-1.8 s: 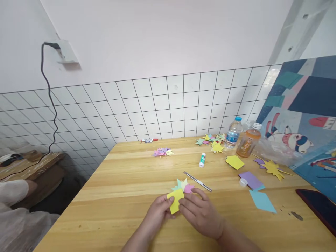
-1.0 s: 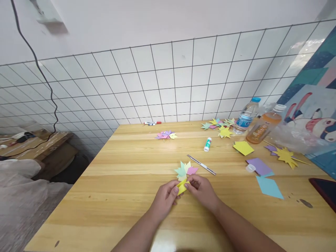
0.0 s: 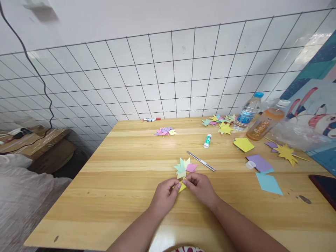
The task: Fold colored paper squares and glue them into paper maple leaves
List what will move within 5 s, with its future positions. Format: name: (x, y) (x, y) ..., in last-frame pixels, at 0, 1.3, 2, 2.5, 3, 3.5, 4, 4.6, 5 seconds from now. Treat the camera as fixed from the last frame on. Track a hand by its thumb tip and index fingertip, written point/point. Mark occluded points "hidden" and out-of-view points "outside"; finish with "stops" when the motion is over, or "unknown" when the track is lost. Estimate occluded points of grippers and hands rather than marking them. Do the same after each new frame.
yellow paper piece: (182, 186) (177, 194) (174, 188) (176, 188) (167, 165) (162, 161) (163, 162) stops
silver craft knife: (202, 162) (202, 162) (202, 162) (202, 162) (195, 157) (199, 160) (181, 170) (184, 171) (186, 170)
left hand: (180, 184)/(183, 189) (178, 181)/(178, 185) (174, 176)/(174, 179) (175, 178)/(176, 179) (171, 167)/(172, 169) (164, 163)/(163, 163) (166, 163)/(164, 163) (168, 164)/(168, 164) (172, 166)/(172, 167)
right hand: (184, 181)/(185, 185) (179, 185)/(180, 189) (180, 186)/(180, 190) (182, 186)/(182, 190) (199, 163)/(197, 158) (200, 164)/(198, 160) (191, 175)/(181, 168) stops

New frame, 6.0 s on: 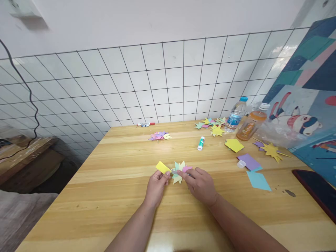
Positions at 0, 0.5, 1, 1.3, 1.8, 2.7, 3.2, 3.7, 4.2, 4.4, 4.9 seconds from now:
yellow paper piece: (163, 168) (163, 169) (164, 170) (164, 170) (165, 170) (167, 171) (168, 173) (171, 176) (170, 175) (171, 175) (173, 177)

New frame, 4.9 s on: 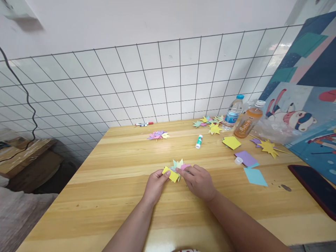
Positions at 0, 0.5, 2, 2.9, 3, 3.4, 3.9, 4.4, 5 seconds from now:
yellow paper piece: (171, 175) (172, 176) (169, 179) (174, 187) (175, 189) (175, 188) (176, 188) (173, 180) (172, 179)
narrow yellow paper strip: hidden hidden (175, 177) (208, 154) stops
silver craft knife: (181, 171) (181, 171) (199, 160) (203, 162) stops
left hand: (170, 172)/(174, 169) (171, 173)/(175, 171) (172, 173)/(172, 177) (181, 183)/(175, 186) (182, 185)/(174, 189) (182, 185)/(176, 188) (183, 187)/(175, 189) (178, 179)/(177, 182) (177, 177)/(177, 179)
right hand: (185, 175)/(176, 169) (185, 175)/(176, 168) (203, 161)/(199, 156) (184, 175)/(178, 174) (180, 179)/(176, 180) (180, 181)/(178, 181) (180, 183)/(178, 183) (181, 181)/(180, 182) (181, 180)/(177, 180)

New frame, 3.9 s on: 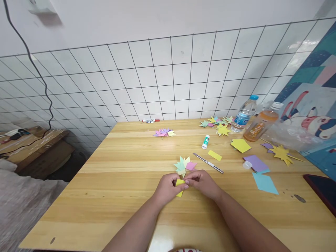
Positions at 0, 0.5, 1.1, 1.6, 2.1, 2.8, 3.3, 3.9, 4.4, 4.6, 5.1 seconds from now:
yellow paper piece: (180, 186) (177, 178) (177, 177) (177, 177) (177, 178) (177, 178) (178, 177) (181, 176) (182, 184) (184, 177) (182, 181)
left hand: (187, 186)/(179, 187) (183, 178)/(181, 180) (182, 176)/(181, 177) (182, 176)/(182, 178) (182, 178)/(182, 178) (183, 178)/(181, 178) (182, 177)/(181, 177) (181, 174)/(181, 176) (184, 179)/(183, 181) (184, 178)/(183, 180) (182, 177)/(183, 179)

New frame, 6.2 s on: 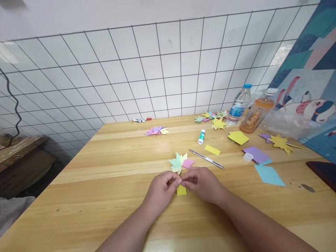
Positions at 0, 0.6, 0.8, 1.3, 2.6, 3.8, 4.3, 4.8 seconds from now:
yellow paper piece: (182, 189) (183, 188) (181, 185) (183, 186) (183, 186) (179, 183) (177, 181) (177, 179)
green and white glue stick: (202, 137) (202, 137) (202, 137) (202, 137) (202, 137) (202, 137) (200, 137) (191, 171)
left hand: (180, 180)/(182, 183) (180, 180)/(182, 185) (178, 179)/(181, 181) (181, 182)/(183, 184) (181, 185)/(184, 187) (180, 182)/(181, 184) (180, 177)/(176, 181) (179, 175)/(176, 179)
right hand: (183, 182)/(181, 186) (183, 183)/(184, 185) (185, 181)/(182, 183) (185, 183)/(185, 184) (184, 183)/(184, 184) (192, 165)/(188, 163) (201, 138)/(198, 138) (187, 173)/(188, 170)

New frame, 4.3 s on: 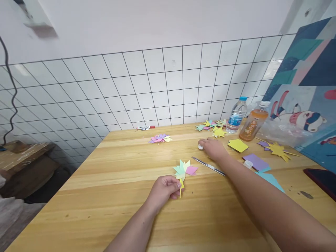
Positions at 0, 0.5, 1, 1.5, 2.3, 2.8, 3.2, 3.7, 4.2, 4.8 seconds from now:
yellow paper piece: (181, 187) (181, 185) (182, 186) (181, 183) (185, 189) (182, 186) (181, 185) (179, 183) (173, 181) (177, 184)
green and white glue stick: (202, 145) (194, 177) (190, 185) (188, 184) (193, 179) (207, 153) stops
left hand: (184, 182)/(180, 187) (184, 180)/(180, 185) (185, 183)/(185, 187) (183, 180)/(183, 183) (188, 188)/(188, 189) (185, 184)/(182, 183) (183, 182)/(181, 181) (181, 181)/(177, 182) (177, 181)/(171, 178) (177, 180)/(177, 172)
right hand: (203, 146)/(200, 146) (192, 179)/(192, 176) (186, 185)/(187, 181) (186, 186)/(187, 182) (189, 179)/(190, 176) (208, 155)/(207, 150) (203, 158)/(204, 151) (207, 157)/(210, 152) (205, 156)/(208, 151) (204, 156)/(207, 152)

